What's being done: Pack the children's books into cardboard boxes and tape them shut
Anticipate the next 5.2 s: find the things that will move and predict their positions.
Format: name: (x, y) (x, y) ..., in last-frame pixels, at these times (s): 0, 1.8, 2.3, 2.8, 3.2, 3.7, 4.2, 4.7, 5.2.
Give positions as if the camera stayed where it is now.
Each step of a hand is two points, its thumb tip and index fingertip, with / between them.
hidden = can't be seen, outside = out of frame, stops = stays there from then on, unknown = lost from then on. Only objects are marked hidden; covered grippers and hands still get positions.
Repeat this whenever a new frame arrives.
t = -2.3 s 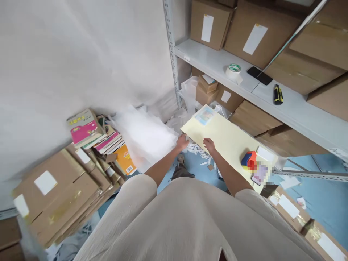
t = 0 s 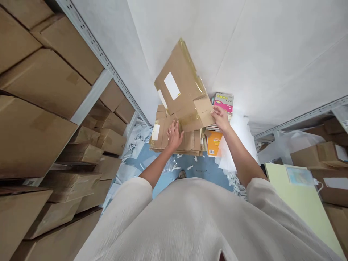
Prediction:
brown cardboard box with white labels: (182, 91) (322, 195) (308, 190) (300, 189) (305, 189) (315, 193) outside outside outside
left hand: (184, 131)/(179, 121) (277, 183)/(283, 178) (288, 176)/(289, 173) (293, 169)/(296, 169) (294, 170)/(296, 166) (304, 169)/(303, 168) (331, 182)/(324, 179) outside outside/(338, 206)
right hand: (209, 111)/(210, 108) (335, 230)/(331, 226) (308, 222)/(308, 223) unknown

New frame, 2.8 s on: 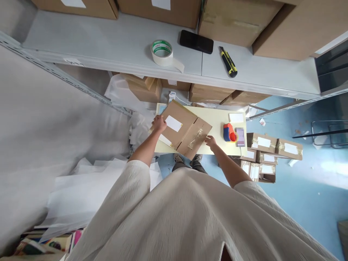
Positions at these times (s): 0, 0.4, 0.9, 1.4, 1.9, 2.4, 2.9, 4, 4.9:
brown cardboard box with white labels: (183, 130) (183, 129) (186, 128) (203, 120) (217, 128) (217, 128) (217, 128) (219, 125) (216, 128)
left hand: (165, 123)/(164, 117) (166, 122)/(162, 115) (164, 118)/(163, 117) (174, 119)/(171, 122) (195, 134)/(193, 125) (196, 129)/(194, 130) (195, 124)/(186, 111) (201, 116)/(195, 107) (196, 122)/(191, 112)

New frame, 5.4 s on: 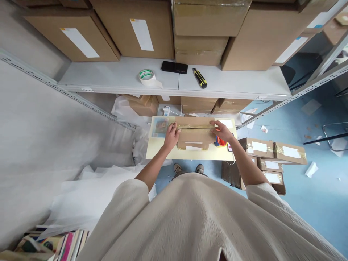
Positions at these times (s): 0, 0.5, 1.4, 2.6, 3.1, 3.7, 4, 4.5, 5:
brown cardboard box with white labels: (194, 133) (194, 132) (185, 139) (189, 136) (189, 136) (193, 134) (192, 135) stops
blue and orange tape dispenser: (220, 140) (220, 140) (220, 140) (222, 138) (222, 137) (211, 119) (205, 123) (210, 126) (212, 126)
left hand: (180, 129)/(178, 122) (179, 127)/(177, 122) (169, 138)/(166, 132) (193, 140)/(192, 130) (194, 139)/(193, 129) (197, 137)/(196, 129) (195, 137)/(196, 130) (193, 135)/(196, 130) (200, 120)/(198, 116)
right hand: (211, 130)/(210, 124) (209, 127)/(206, 120) (198, 133)/(196, 126) (219, 141)/(219, 142) (217, 141)/(218, 142) (217, 121)/(217, 125) (208, 124)/(211, 124) (209, 133)/(215, 128) (208, 133)/(216, 128)

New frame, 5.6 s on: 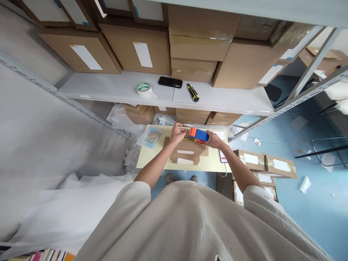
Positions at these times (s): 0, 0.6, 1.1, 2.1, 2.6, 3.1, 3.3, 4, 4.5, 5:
blue and orange tape dispenser: (199, 136) (192, 131) (195, 128) (187, 134) (189, 136) (189, 137) (190, 137) (190, 137) (219, 140) (220, 144)
right hand: (200, 143)/(203, 136) (195, 139)/(199, 132) (200, 136)/(203, 129) (192, 140)/(197, 134) (193, 143)/(199, 136) (193, 143)/(200, 137) (194, 144)/(200, 138) (194, 146)/(197, 138) (221, 148)/(224, 142) (224, 151)/(223, 145)

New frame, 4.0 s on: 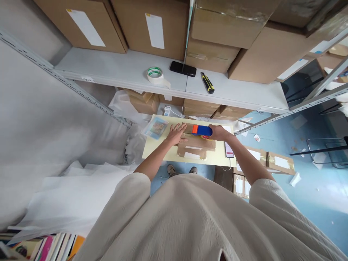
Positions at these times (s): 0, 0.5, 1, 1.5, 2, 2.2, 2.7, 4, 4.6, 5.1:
brown cardboard box with white labels: (193, 142) (197, 139) (199, 139) (198, 139) (198, 139) (198, 139) (198, 139) (195, 141) (197, 131) (194, 137)
blue and orange tape dispenser: (202, 130) (230, 135) (229, 139) (224, 137) (225, 137) (224, 137) (227, 140) (222, 150) stops
left hand: (187, 141)/(188, 126) (186, 140)/(187, 126) (186, 140)/(186, 125) (186, 140)/(185, 125) (185, 140)/(185, 125) (186, 140)/(186, 125) (186, 140)/(186, 125) (185, 134)/(180, 121) (184, 135)/(180, 126) (180, 141)/(176, 134)
right hand: (204, 140)/(207, 132) (230, 144)/(234, 137) (231, 146)/(230, 140) (226, 142)/(223, 136) (224, 142)/(222, 136) (222, 143)/(221, 137) (225, 141)/(225, 143) unknown

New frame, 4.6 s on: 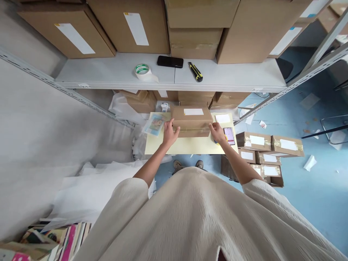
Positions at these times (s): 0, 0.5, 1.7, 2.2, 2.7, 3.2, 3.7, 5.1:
brown cardboard box with white labels: (192, 121) (192, 128) (186, 119) (189, 123) (185, 124) (186, 127) (193, 127) (195, 128)
left hand: (179, 127)/(174, 118) (177, 133)/(173, 127) (174, 134)/(175, 130) (173, 132)/(176, 124) (178, 135)/(179, 138) (178, 148)/(179, 135) (185, 145)/(183, 128) (151, 129)/(148, 126)
right hand: (209, 122)/(210, 124) (206, 129)/(208, 133) (202, 130)/(206, 130) (210, 119)/(209, 118) (195, 124)/(194, 117) (200, 137)/(194, 115) (206, 138)/(202, 117) (206, 139)/(202, 117)

